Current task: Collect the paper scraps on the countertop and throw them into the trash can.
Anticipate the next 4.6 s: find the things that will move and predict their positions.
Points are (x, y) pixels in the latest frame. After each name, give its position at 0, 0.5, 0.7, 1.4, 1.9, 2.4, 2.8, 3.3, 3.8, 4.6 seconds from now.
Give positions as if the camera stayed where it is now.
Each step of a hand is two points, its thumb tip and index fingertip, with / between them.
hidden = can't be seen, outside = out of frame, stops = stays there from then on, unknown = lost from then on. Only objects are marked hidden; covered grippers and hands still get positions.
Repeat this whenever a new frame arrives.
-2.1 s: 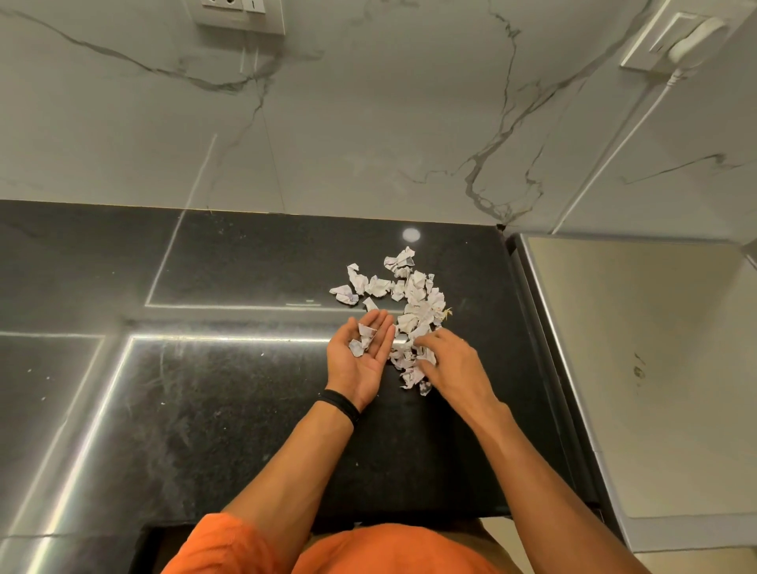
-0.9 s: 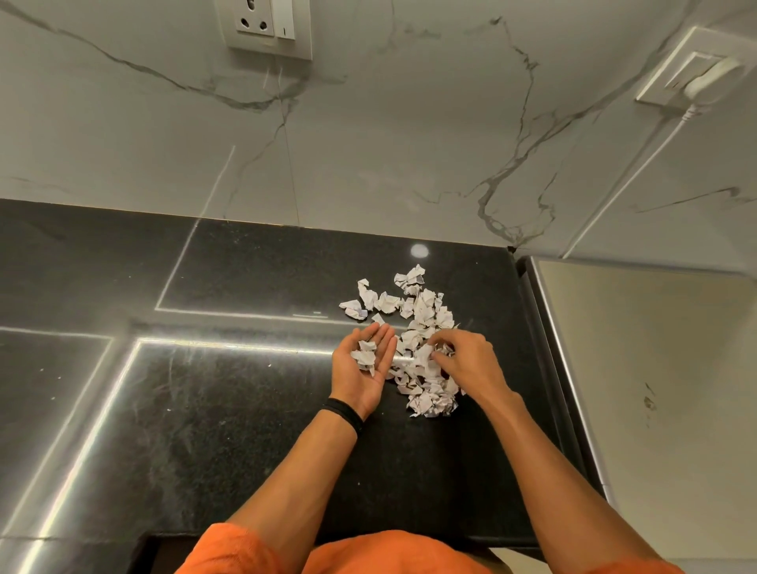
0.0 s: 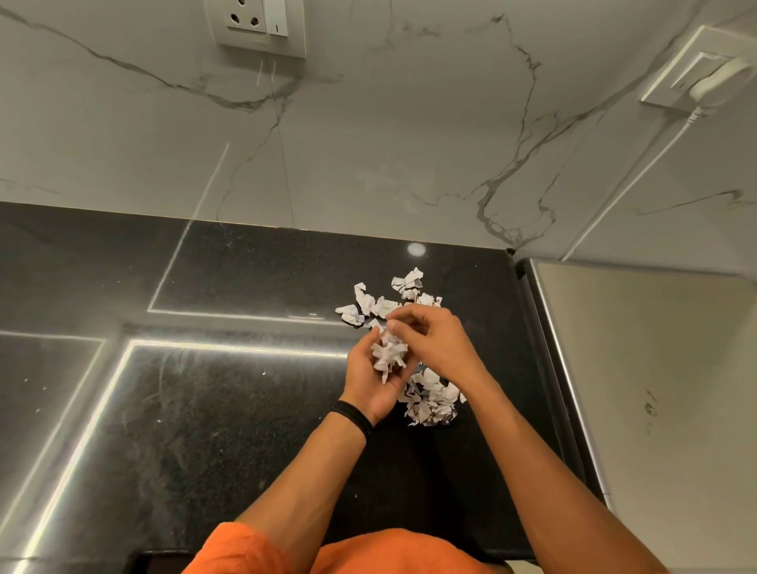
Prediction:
bunch of white paper scraps: (389, 354) (371, 354) (375, 354) (386, 350) (366, 342) (339, 338) (329, 335) (357, 336) (359, 336) (363, 345)
left hand: (383, 331)/(403, 326) (368, 328)/(383, 324) (370, 329)/(387, 326) (376, 325)/(401, 322) (356, 321)/(376, 319) (327, 320)/(349, 316) (319, 315)/(338, 310) (347, 318)/(365, 311) (343, 317)/(369, 308) (345, 321)/(370, 316)
right hand: (392, 322)/(387, 316) (413, 412)/(408, 363) (421, 387)/(411, 366) (385, 327)/(381, 320) (410, 361)/(406, 343) (388, 391)/(366, 353) (376, 391)/(356, 371) (373, 333)/(364, 318) (377, 345)/(375, 327) (380, 348)/(379, 338)

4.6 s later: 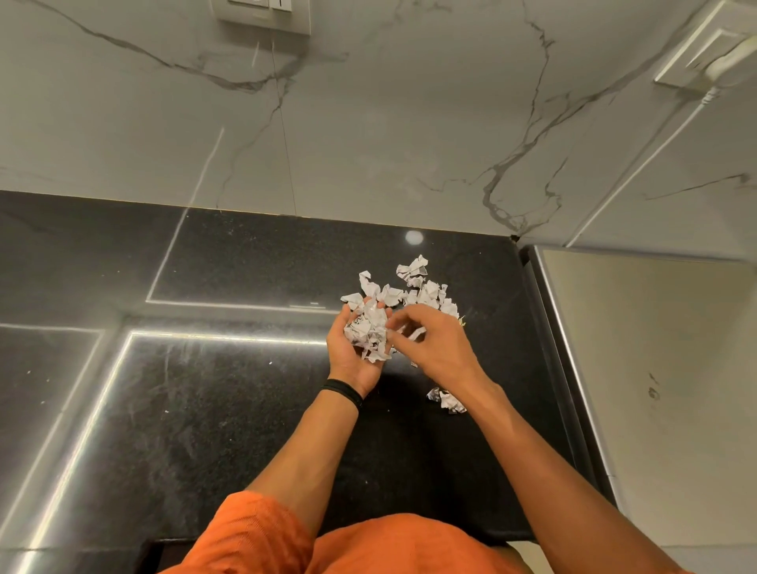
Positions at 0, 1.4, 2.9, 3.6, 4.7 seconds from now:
bunch of white paper scraps: (370, 333) (364, 333) (313, 317) (336, 313) (355, 301)
left hand: (353, 309)/(377, 304) (356, 302)/(376, 299) (298, 297)/(320, 290) (321, 292)/(341, 289) (337, 284)/(357, 274)
right hand: (390, 336)/(389, 326) (368, 327)/(349, 308) (357, 300)/(359, 269) (367, 263)/(364, 251) (376, 278)/(371, 268)

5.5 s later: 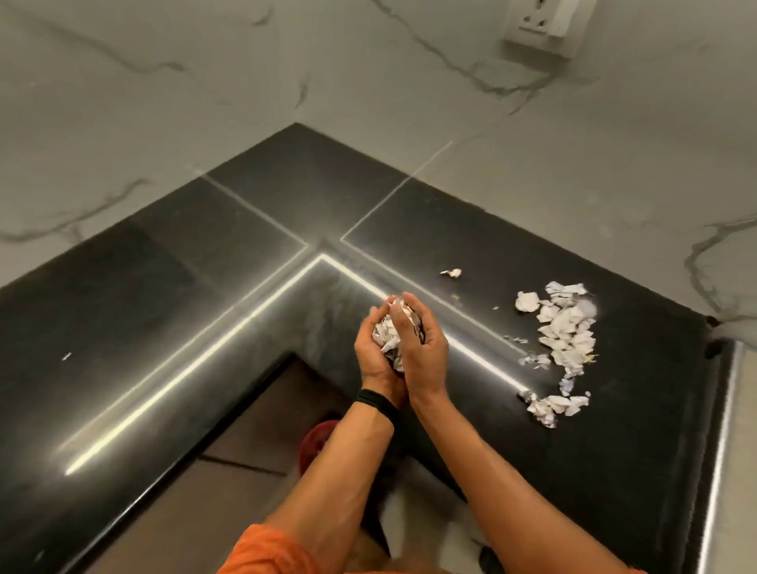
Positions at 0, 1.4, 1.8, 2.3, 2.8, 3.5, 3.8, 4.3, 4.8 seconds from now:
bunch of white paper scraps: (395, 333) (322, 476) (322, 476) hidden hidden hidden hidden hidden hidden
bunch of white paper scraps: hidden hidden hidden hidden hidden hidden hidden (466, 286) (522, 291)
small twisted paper scrap: (452, 273) (452, 273) (452, 273) (452, 273) (452, 273) (444, 278) (430, 269) (466, 286) hidden
left hand: (383, 308)/(401, 303) (304, 455)/(317, 457) (290, 457)/(310, 456) (229, 439)/(277, 416) (293, 348)/(333, 341) (392, 252)/(412, 258) (421, 259)/(444, 267) (460, 262)/(481, 272) (514, 270)/(534, 273)
right hand: (393, 312)/(401, 299) (334, 448)/(334, 448) (319, 451)/(318, 451) (311, 440)/(292, 431) (358, 374)/(356, 362) (448, 278)/(441, 278) (432, 267)/(432, 264) (515, 307)/(515, 297) (560, 269)/(558, 267)

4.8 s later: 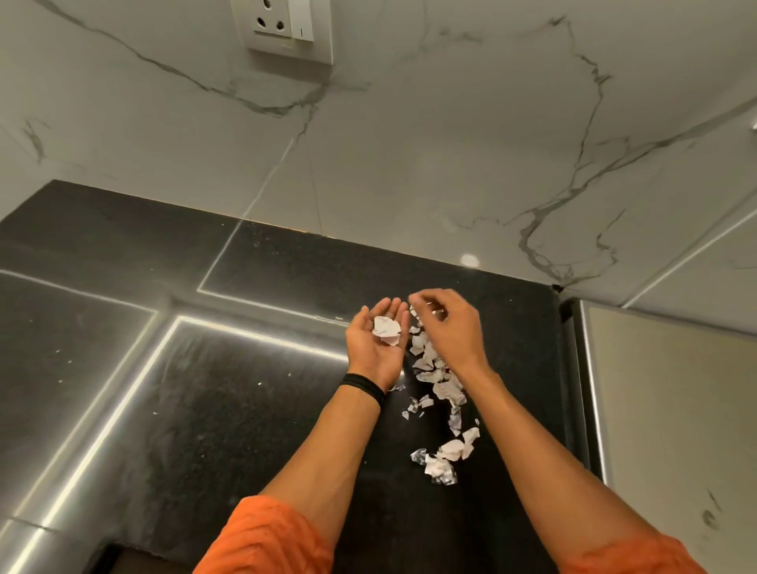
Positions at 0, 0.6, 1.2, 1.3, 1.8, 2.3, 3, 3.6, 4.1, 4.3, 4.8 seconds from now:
bunch of white paper scraps: (387, 330) (387, 335) (373, 340) (369, 342) (392, 339) (384, 340) (372, 344) (394, 343) (389, 336) (387, 341) (396, 347)
left hand: (371, 310)/(393, 305) (371, 310)/(390, 310) (364, 320)/(382, 315) (358, 322)/(378, 317) (374, 324)/(399, 315) (370, 326)/(390, 309) (358, 323)/(383, 315) (383, 323)/(408, 314) (378, 316)/(404, 309) (375, 321)/(401, 317) (386, 324)/(411, 320)
right hand: (414, 301)/(412, 297) (417, 286)/(416, 281) (416, 326)/(406, 313) (415, 325)/(406, 320) (393, 329)/(387, 320) (415, 298)/(405, 294) (408, 326)/(409, 313) (428, 307)/(418, 294) (433, 350)/(431, 331) (434, 329)/(439, 315) (414, 313)/(410, 307)

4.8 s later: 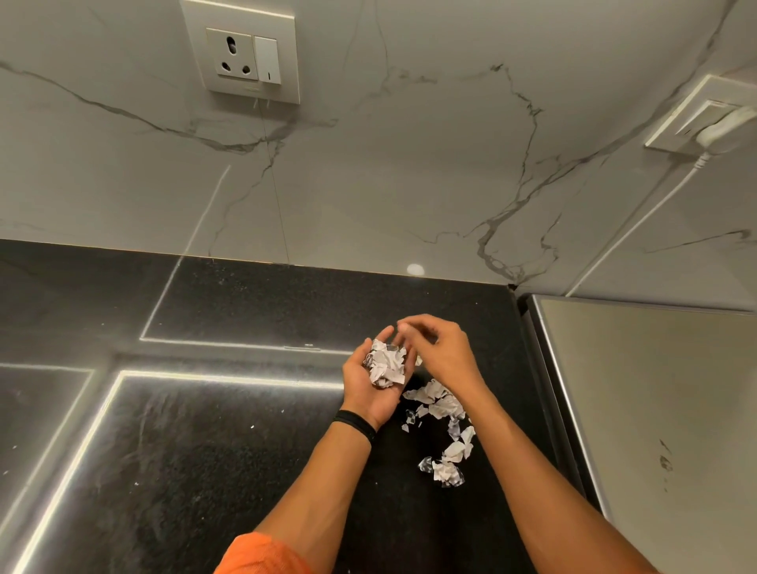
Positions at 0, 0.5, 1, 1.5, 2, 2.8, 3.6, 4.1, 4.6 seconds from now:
bunch of white paper scraps: (386, 363) (355, 369) (374, 365) (383, 373) (381, 370) (370, 372) (370, 365) (357, 366) (369, 362)
left hand: (374, 343)/(396, 336) (342, 348)/(364, 339) (364, 346)/(387, 338) (373, 353)/(397, 348) (372, 349)/(394, 346) (357, 352)/(383, 349) (355, 352)/(379, 341) (341, 352)/(365, 343) (354, 350)/(378, 339)
right hand: (402, 328)/(397, 323) (398, 370)/(393, 359) (401, 329)/(397, 325) (438, 366)/(430, 353) (451, 351)/(451, 344) (421, 387)/(416, 378) (419, 373)/(412, 356) (407, 377)/(402, 369) (419, 342)/(414, 333)

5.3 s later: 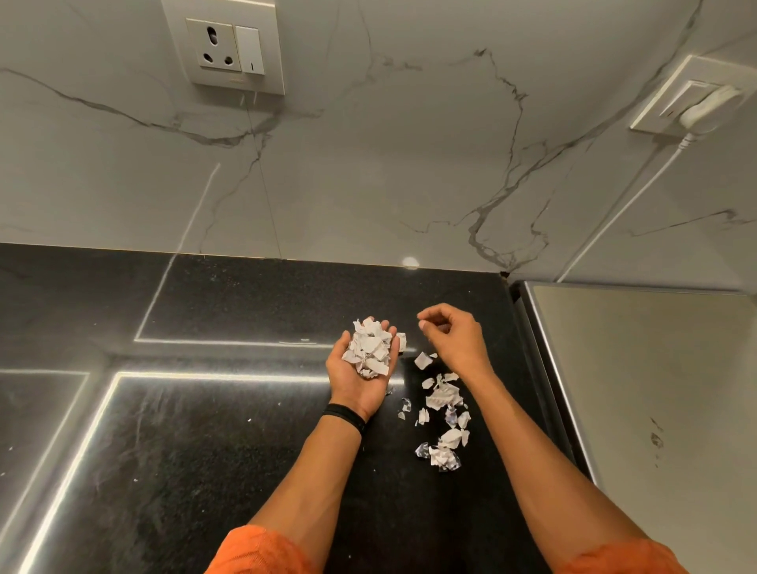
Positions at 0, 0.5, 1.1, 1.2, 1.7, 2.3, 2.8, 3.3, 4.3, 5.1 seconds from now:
bunch of white paper scraps: (369, 348) (366, 355) (350, 350) (344, 351) (327, 352) (339, 365) (353, 362) (354, 367) (374, 366) (378, 365)
left hand: (353, 335)/(377, 325) (351, 340)/(374, 333) (334, 338)/(359, 327) (327, 339)/(351, 328) (310, 341)/(335, 328) (322, 350)/(347, 340) (339, 349)/(362, 337) (339, 355)/(363, 342) (361, 351)/(385, 341) (364, 351)/(388, 340)
right hand: (423, 324)/(418, 317) (404, 337)/(402, 326) (399, 350)/(390, 342) (397, 348)/(391, 338) (379, 357)/(371, 347) (383, 379)/(378, 374) (400, 377)/(395, 369) (400, 422)/(394, 419) (405, 445)/(400, 425) (435, 363)/(427, 345)

